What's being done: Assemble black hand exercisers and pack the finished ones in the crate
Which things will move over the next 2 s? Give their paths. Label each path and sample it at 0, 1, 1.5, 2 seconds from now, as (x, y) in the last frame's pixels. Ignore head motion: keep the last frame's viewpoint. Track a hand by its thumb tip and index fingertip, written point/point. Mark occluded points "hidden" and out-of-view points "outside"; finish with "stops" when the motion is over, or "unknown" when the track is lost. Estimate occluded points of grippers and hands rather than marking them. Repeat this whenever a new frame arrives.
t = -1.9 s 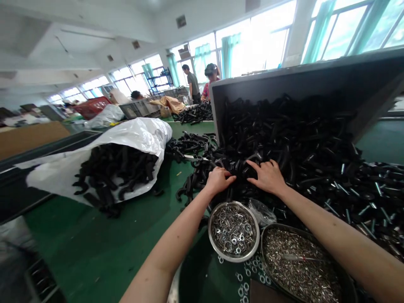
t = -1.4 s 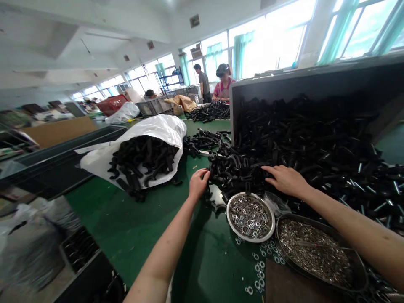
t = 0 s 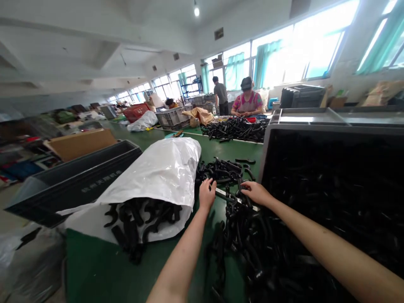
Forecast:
bunch of black plastic handles: (224, 173) (221, 172) (225, 189) (231, 229)
left hand: (214, 184)/(213, 181) (213, 168)/(211, 168) (218, 182)/(221, 183) (221, 256)/(228, 244)
right hand: (243, 190)/(241, 186) (223, 164)/(229, 165) (224, 184)/(230, 186) (246, 235)/(234, 217)

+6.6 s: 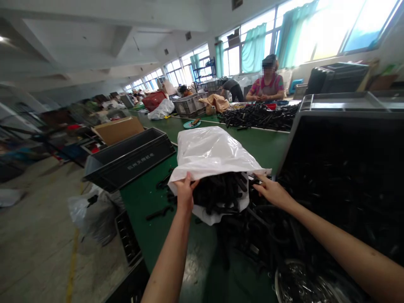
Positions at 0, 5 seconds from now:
white plastic sack of black handles: (215, 167) (223, 208)
left hand: (190, 174)/(183, 171) outside

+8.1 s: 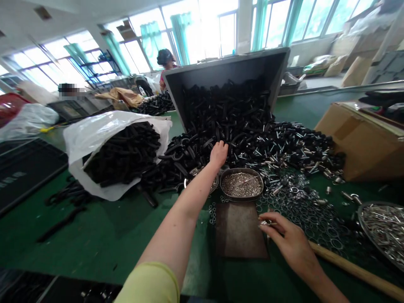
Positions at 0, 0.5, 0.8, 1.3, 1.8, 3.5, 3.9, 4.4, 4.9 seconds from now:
small metal spring: (266, 222) (252, 230) (240, 235) (243, 228) (240, 224) (216, 220) (213, 223) (212, 221) (224, 215)
black exerciser handle with slotted head: hidden (230, 248) (229, 253) (238, 254) (233, 254) (224, 250) (220, 251) (218, 247) (220, 231)
adjusting screw with black knob: hidden hidden hidden hidden hidden (246, 219) (229, 238) (226, 241) (226, 232)
left hand: (224, 150)/(227, 148) (242, 251)/(236, 239) (244, 259)/(238, 243) (253, 251)/(246, 246) (243, 240)/(243, 245) (219, 224)/(222, 233) (218, 231)/(220, 235) (217, 230)/(220, 234) (234, 240)/(219, 223)
right hand: (262, 225)/(258, 219) (248, 233)/(246, 224) (238, 238)/(234, 230) (239, 232)/(238, 225) (278, 207)/(279, 211) (255, 218)/(249, 212) (229, 238)/(226, 231) (227, 236)/(223, 231) (225, 222)/(225, 232)

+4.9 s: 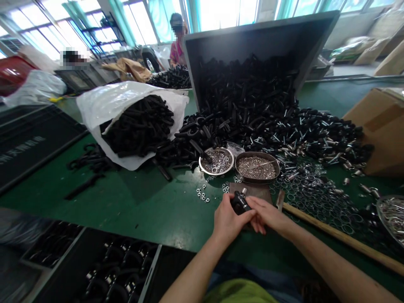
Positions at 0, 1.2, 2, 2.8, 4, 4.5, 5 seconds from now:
small metal spring: (244, 191) (249, 198) hidden (252, 198) (246, 192) (253, 198) (253, 203)
black exerciser handle with slotted head: (239, 205) (243, 210) (244, 209) (246, 211) (244, 217) (244, 213) (244, 213)
left hand: (253, 213)/(237, 198) (250, 223)/(242, 203) (250, 222)/(243, 203) (251, 223)/(249, 199) (233, 196)/(245, 201) (255, 223)/(250, 198) (250, 227)/(244, 205)
right hand: (245, 197)/(243, 206) (224, 158)/(225, 156) (246, 196)/(247, 199) (263, 174)/(262, 172) (251, 202)/(253, 204) (252, 206)/(251, 208) (298, 216)/(303, 213)

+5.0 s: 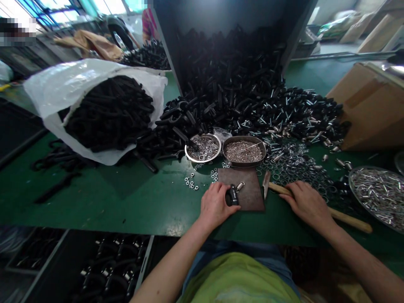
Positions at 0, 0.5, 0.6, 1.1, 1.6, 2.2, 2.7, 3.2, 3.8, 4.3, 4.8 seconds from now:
small metal spring: (241, 186) (240, 186) (239, 186) (238, 186) (240, 181) (243, 174) (240, 185) (233, 186) (240, 202) (235, 189) (235, 189)
black exerciser handle with slotted head: (232, 196) (231, 196) (231, 196) (228, 193) (253, 199) (247, 205) (247, 221) (244, 208) (246, 233) (242, 216) (242, 216)
black hooked exerciser handle: (184, 137) (184, 137) (184, 137) (184, 137) (184, 137) (207, 181) (225, 195) (222, 199) (227, 216) (224, 208) (224, 208)
adjusting screw with black knob: (235, 196) (234, 197) (235, 197) (233, 194) (256, 185) (256, 187) (255, 201) (243, 201) stops
wooden-handled hammer: (314, 205) (287, 212) (289, 208) (318, 212) (323, 216) (323, 216) (323, 216) (323, 216) (323, 216) hidden hidden
left hand: (238, 208)/(231, 189) (239, 209)/(231, 190) (239, 209)/(231, 190) (239, 203)/(227, 188) (202, 156)/(210, 149) (219, 174)/(213, 163) (253, 211)/(234, 189) (244, 209)/(223, 173) (249, 228)/(232, 192) (217, 180)/(216, 172) (187, 155)/(188, 155)
right hand: (282, 194)/(286, 190) (261, 196)/(252, 188) (265, 196)/(256, 187) (278, 193)/(275, 183) (249, 186)/(245, 183) (252, 184)/(244, 184) (247, 196)/(241, 199) (248, 190)/(241, 198) (235, 203)/(238, 208) (232, 171)/(232, 175) (202, 144)/(200, 144)

